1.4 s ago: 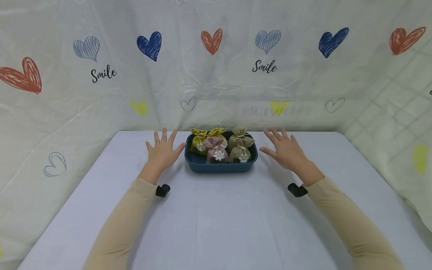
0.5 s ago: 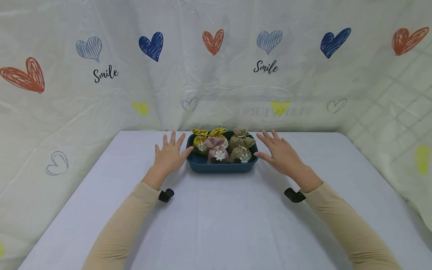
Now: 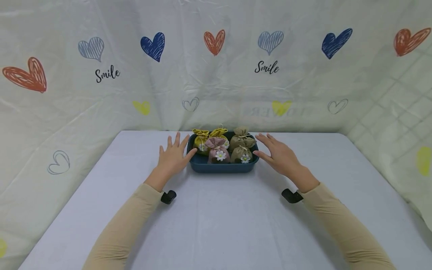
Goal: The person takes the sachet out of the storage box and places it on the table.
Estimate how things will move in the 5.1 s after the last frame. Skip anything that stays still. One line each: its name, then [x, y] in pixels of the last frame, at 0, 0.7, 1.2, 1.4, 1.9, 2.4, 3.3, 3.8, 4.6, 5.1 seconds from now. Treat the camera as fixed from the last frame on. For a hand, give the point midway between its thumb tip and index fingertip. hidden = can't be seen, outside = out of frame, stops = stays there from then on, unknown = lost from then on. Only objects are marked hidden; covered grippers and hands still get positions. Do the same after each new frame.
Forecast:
beige sachet with white flower: [241, 154] [241, 154] [241, 154] [241, 154] [241, 154] [241, 154] [242, 154] [242, 153] [242, 148] [244, 145]
right hand: [262, 145] [261, 141] [260, 140] [258, 140] [257, 141] [257, 144] [256, 143] [257, 142] [256, 135] [258, 131]

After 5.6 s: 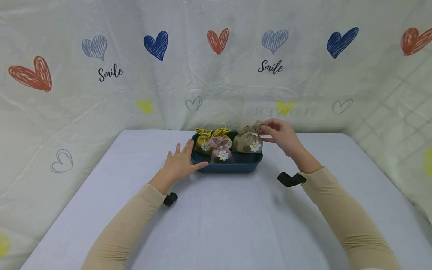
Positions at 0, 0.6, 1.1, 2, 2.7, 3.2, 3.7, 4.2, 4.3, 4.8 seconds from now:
beige sachet with white flower: [251, 142] [258, 139] [266, 139] [281, 141] [290, 141] [295, 142] [298, 143] [301, 145] stops
right hand: [266, 127] [274, 124] [282, 123] [299, 126] [308, 127] [313, 128] [316, 130] [319, 132] stops

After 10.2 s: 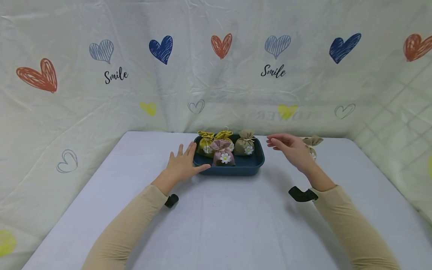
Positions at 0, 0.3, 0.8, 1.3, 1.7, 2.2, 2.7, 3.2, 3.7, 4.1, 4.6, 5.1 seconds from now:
right hand: [275, 139] [266, 141] [256, 140] [247, 141] [240, 144] [235, 145] [232, 147] [233, 146] [234, 145] [234, 143] [236, 140] [241, 138]

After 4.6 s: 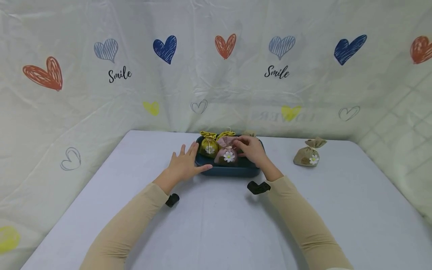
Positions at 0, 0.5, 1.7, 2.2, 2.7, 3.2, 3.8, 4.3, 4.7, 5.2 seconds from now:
pink sachet with white flower: [227, 152] [231, 150] [247, 148] [253, 149] [263, 152] [272, 152] [281, 153] [289, 152] [296, 154] [303, 154]
right hand: [239, 142] [244, 139] [261, 135] [268, 137] [280, 138] [289, 139] [301, 140] [310, 140] [315, 142] [323, 143]

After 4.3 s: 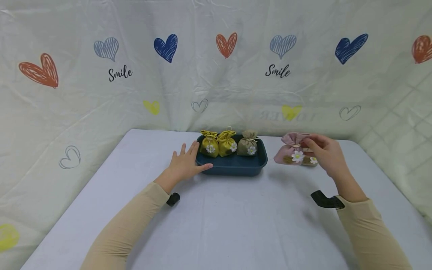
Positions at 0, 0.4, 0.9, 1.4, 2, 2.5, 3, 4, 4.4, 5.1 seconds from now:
pink sachet with white flower: [290, 151] [297, 153] [304, 153] [311, 154] [321, 154] [328, 155] [336, 156] [337, 158] stops
right hand: [311, 139] [317, 141] [324, 142] [333, 142] [345, 142] [351, 142] [359, 144] [359, 148] stops

